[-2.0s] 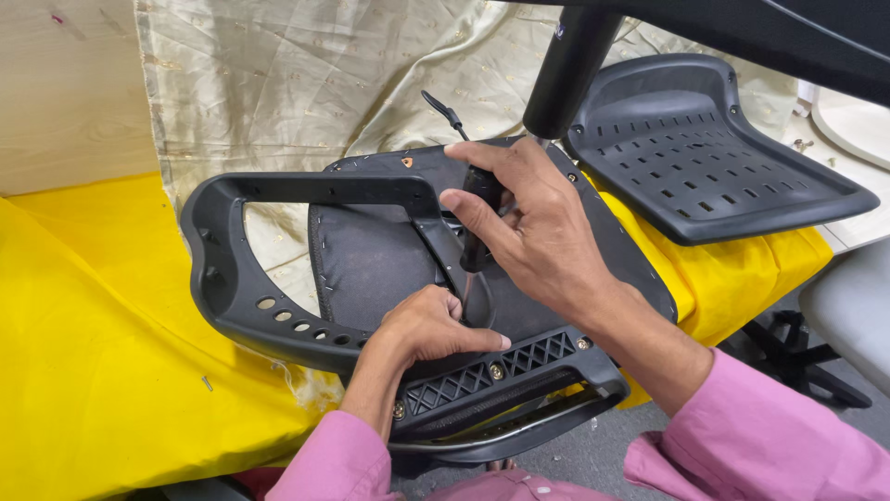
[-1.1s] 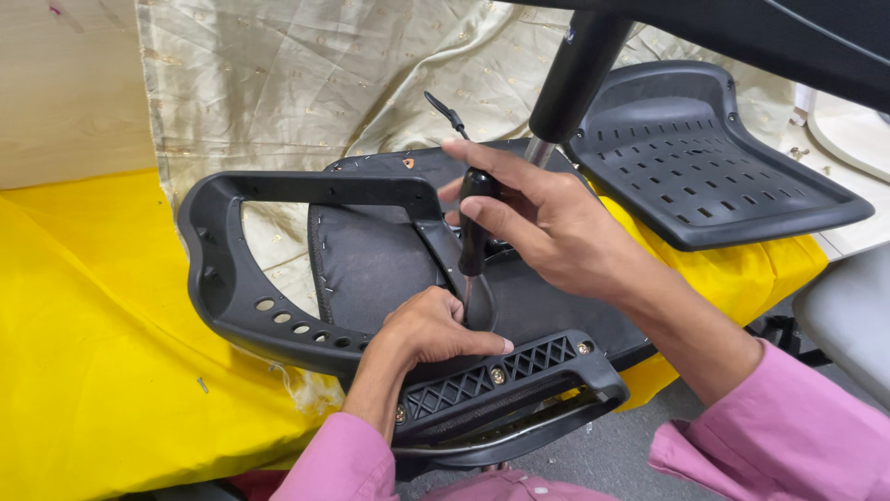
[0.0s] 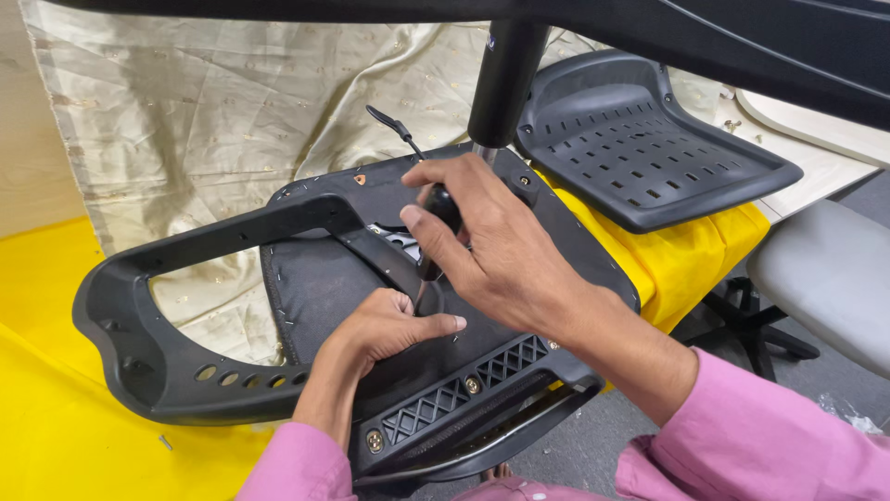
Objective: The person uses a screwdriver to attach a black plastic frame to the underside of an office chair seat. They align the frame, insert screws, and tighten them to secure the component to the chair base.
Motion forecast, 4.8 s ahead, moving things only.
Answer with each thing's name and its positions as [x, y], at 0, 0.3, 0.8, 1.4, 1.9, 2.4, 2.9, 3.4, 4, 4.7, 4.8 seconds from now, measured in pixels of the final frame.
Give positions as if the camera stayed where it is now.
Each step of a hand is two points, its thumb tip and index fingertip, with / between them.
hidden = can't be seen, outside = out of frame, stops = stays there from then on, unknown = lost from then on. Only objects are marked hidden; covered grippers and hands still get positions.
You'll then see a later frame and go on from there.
black-handled screwdriver: [434, 244] [420, 246] [411, 248] [386, 265] [409, 258] [388, 256] [386, 251] [438, 254] [433, 247] [420, 247] [423, 250]
left hand: [453, 328]/[414, 340] [462, 327]/[421, 334] [464, 343]/[416, 345] [466, 342]/[414, 342] [465, 342]/[416, 344] [465, 341]/[417, 345] [468, 339]/[426, 335] [467, 343]/[418, 342] [465, 345]/[420, 344] [466, 336]/[420, 335] [464, 335]/[419, 336]
right hand: [411, 223]/[414, 181] [392, 231]/[390, 188] [407, 229]/[386, 178] [368, 246]/[341, 195] [368, 240]/[392, 183] [357, 240]/[357, 191] [385, 233]/[341, 165] [407, 222]/[425, 188] [411, 217]/[423, 182] [389, 237]/[415, 195] [384, 229]/[419, 203]

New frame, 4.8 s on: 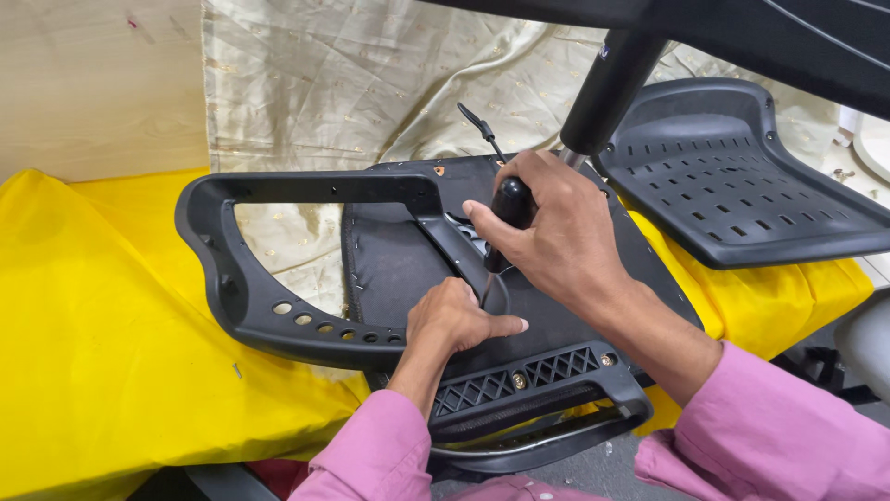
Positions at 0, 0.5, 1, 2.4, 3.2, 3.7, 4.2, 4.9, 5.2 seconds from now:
black plastic armrest frame: [314, 188] [315, 188] [307, 188] [309, 184] [303, 184] [310, 203] [307, 207] [298, 225] [294, 224]
black-handled screwdriver: [503, 237] [490, 234] [493, 239] [473, 231] [462, 215] [618, 249] [544, 303] [537, 302] [574, 333]
left hand: [520, 330]/[474, 324] [524, 334]/[476, 322] [523, 330]/[474, 324] [523, 326]/[476, 317] [522, 321]/[474, 313] [522, 311]/[476, 316] [521, 307]/[473, 319] [433, 266]/[421, 318] [451, 273]/[435, 322]
right hand: [470, 211]/[507, 191] [492, 198]/[465, 154] [460, 221]/[475, 177] [458, 212]/[443, 163] [427, 206]/[467, 200] [573, 193]/[590, 185] [523, 322]/[536, 322] [521, 316]/[525, 319] [529, 305]/[529, 311]

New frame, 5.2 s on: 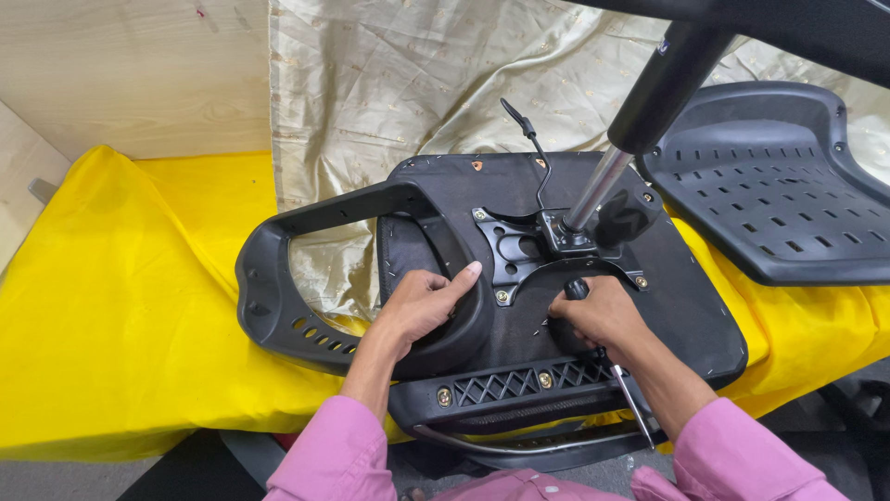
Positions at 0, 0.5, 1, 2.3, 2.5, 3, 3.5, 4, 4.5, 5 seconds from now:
black plastic armrest frame: [331, 210] [341, 201] [321, 221] [289, 231] [282, 241] [281, 251] [286, 262] stops
black-handled screwdriver: [598, 341] [626, 360] [623, 357] [562, 303] [556, 283] [506, 243] [495, 235] [485, 240] [504, 226] [507, 230]
small metal screw: hidden hidden hidden hidden hidden [471, 269] [473, 258] [468, 261] [479, 255] [477, 252]
left hand: [476, 268]/[457, 315] [403, 358]/[389, 324] [403, 288]/[383, 335] [500, 308]/[477, 293] [496, 304]/[460, 287] [495, 277]/[461, 276] [500, 274]/[479, 262] [500, 277]/[477, 261] [477, 263]/[484, 264] [473, 259]/[479, 260]
right hand: [554, 308]/[554, 314] [584, 315]/[584, 313] [580, 302]/[580, 301] [510, 261]/[510, 265] [503, 246]/[505, 250] [480, 263]/[486, 260] [479, 256]/[488, 251] [473, 260]/[487, 256] [485, 252]/[483, 249] [482, 248]/[479, 248]

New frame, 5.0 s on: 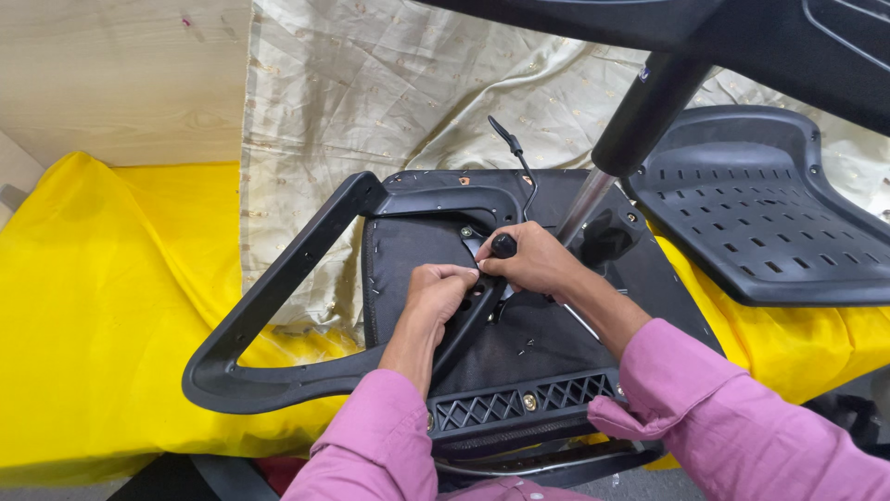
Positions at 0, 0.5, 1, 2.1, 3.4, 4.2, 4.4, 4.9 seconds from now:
black-handled screwdriver: [509, 249] [493, 261] [487, 267] [475, 201] [433, 224] [433, 222] [473, 217] [464, 211]
small metal screw: [478, 270] [470, 270] [461, 278] hidden hidden hidden hidden hidden
left hand: [474, 277]/[480, 278] [468, 279]/[466, 274] [460, 284]/[454, 285] [441, 267]/[467, 283] [459, 280]/[471, 280] [464, 274]/[469, 273] stops
right hand: [484, 267]/[481, 266] [474, 273]/[476, 263] [467, 279]/[469, 270] [499, 109]/[475, 168] [401, 211]/[422, 181] [427, 207]/[404, 167] [451, 200]/[455, 157] [444, 197]/[442, 154]

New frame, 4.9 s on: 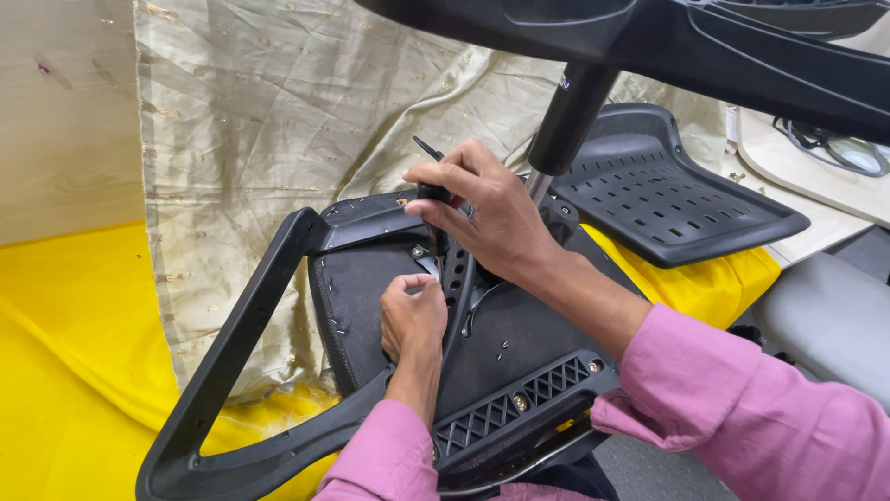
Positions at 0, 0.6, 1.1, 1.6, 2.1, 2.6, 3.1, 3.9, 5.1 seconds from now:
black-handled screwdriver: [435, 223] [421, 232] [398, 237] [424, 217] [433, 223] [419, 229] [417, 235] [405, 233] [392, 246]
left hand: [430, 287]/[429, 282] [455, 282]/[432, 284] [459, 280]/[438, 288] [481, 297]/[429, 290] [476, 299]/[432, 294] [476, 299]/[430, 292] [475, 299]/[435, 301] [473, 297]/[435, 298] [472, 297]/[431, 295]
right hand: [412, 212]/[405, 170] [394, 233]/[376, 174] [372, 243]/[361, 209] [401, 206]/[389, 173] [407, 199]/[399, 163] [405, 209]/[386, 161] [397, 227]/[378, 183] [370, 217]/[353, 177] [358, 214]/[336, 207]

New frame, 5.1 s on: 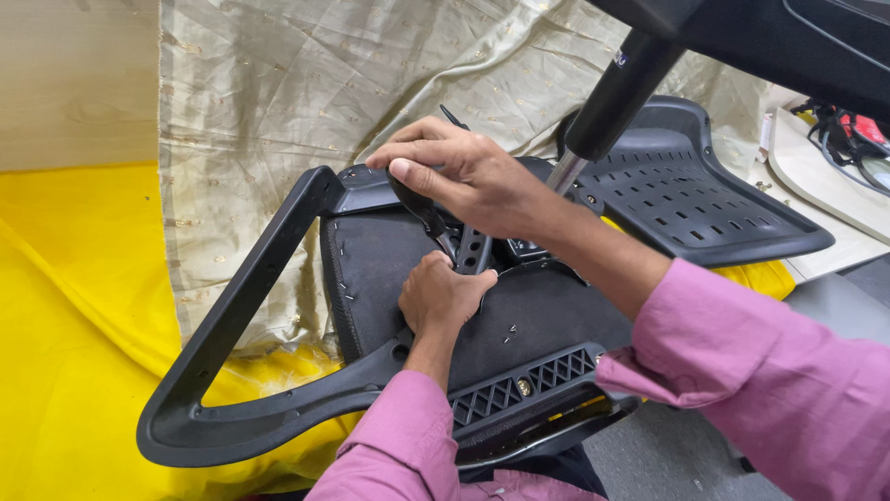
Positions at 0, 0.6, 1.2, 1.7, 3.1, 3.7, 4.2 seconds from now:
black plastic armrest frame: [245, 292] [246, 289] [248, 285] [244, 282] [249, 300] [275, 321] [266, 319]
black-handled screwdriver: [426, 213] [459, 191] [438, 200] [511, 164] [544, 347] [534, 335] [477, 270]
small metal screw: hidden hidden hidden hidden hidden [476, 254] [441, 278]
left hand: [493, 276]/[451, 270] [494, 280]/[450, 265] [493, 274]/[451, 267] [497, 266]/[450, 260] [390, 360]/[358, 379] [423, 330]/[402, 325] [425, 299]/[425, 291]
right hand: [395, 175]/[371, 166] [420, 160]/[460, 136] [411, 205]/[381, 154] [493, 97]/[500, 67] [499, 285]/[506, 291] [483, 254]/[478, 250] [449, 278]/[449, 269]

